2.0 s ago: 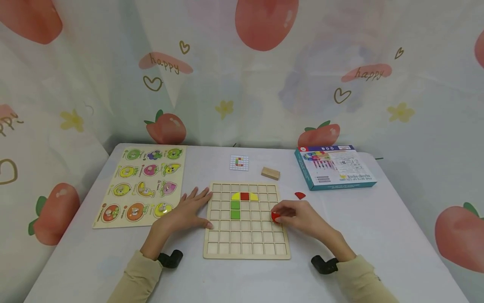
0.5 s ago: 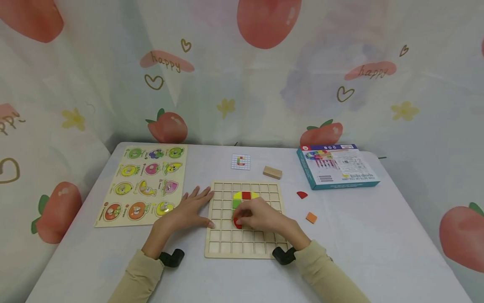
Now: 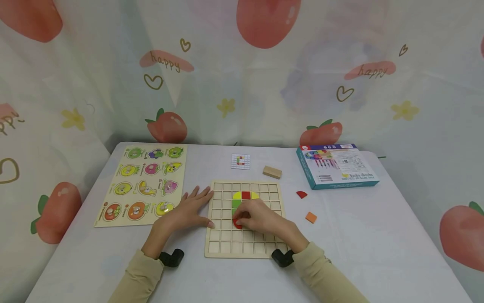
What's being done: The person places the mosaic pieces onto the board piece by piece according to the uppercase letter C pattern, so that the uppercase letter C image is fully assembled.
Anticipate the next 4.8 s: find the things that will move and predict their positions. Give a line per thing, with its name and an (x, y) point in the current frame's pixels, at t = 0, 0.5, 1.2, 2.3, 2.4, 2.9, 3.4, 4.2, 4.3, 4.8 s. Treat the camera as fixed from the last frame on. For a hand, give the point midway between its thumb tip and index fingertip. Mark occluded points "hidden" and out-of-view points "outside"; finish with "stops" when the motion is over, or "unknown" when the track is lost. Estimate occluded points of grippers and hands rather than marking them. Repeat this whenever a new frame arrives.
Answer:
orange square mosaic piece: (312, 217) (312, 217) (312, 217) hidden hidden (310, 217) (310, 217) (309, 218) (308, 218) (295, 218)
right hand: (243, 221) (242, 224) (252, 220) (308, 213) (312, 212) (316, 213) (315, 214) (315, 213) (314, 213) (305, 215)

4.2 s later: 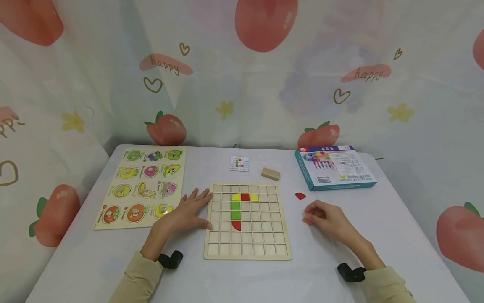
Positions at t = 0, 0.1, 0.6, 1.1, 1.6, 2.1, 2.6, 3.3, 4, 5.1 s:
orange square mosaic piece: (308, 219) (307, 219) (294, 219) (278, 221) (262, 220) (252, 222) (246, 224) stops
right hand: (314, 214) (313, 214) (303, 216) (287, 219) (271, 218) (260, 222) (255, 224) (255, 225) (285, 208) (307, 197)

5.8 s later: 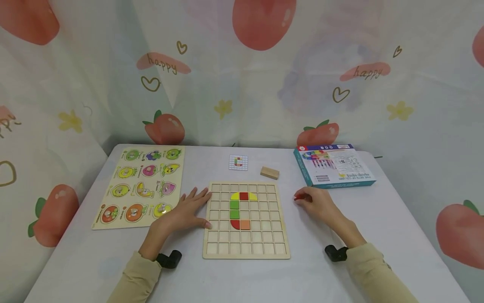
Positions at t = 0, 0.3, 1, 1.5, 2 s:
red quarter-circle mosaic piece: (297, 197) (292, 202) (274, 213) (259, 223) (255, 225)
right hand: (304, 199) (299, 202) (283, 214) (268, 221) (261, 221)

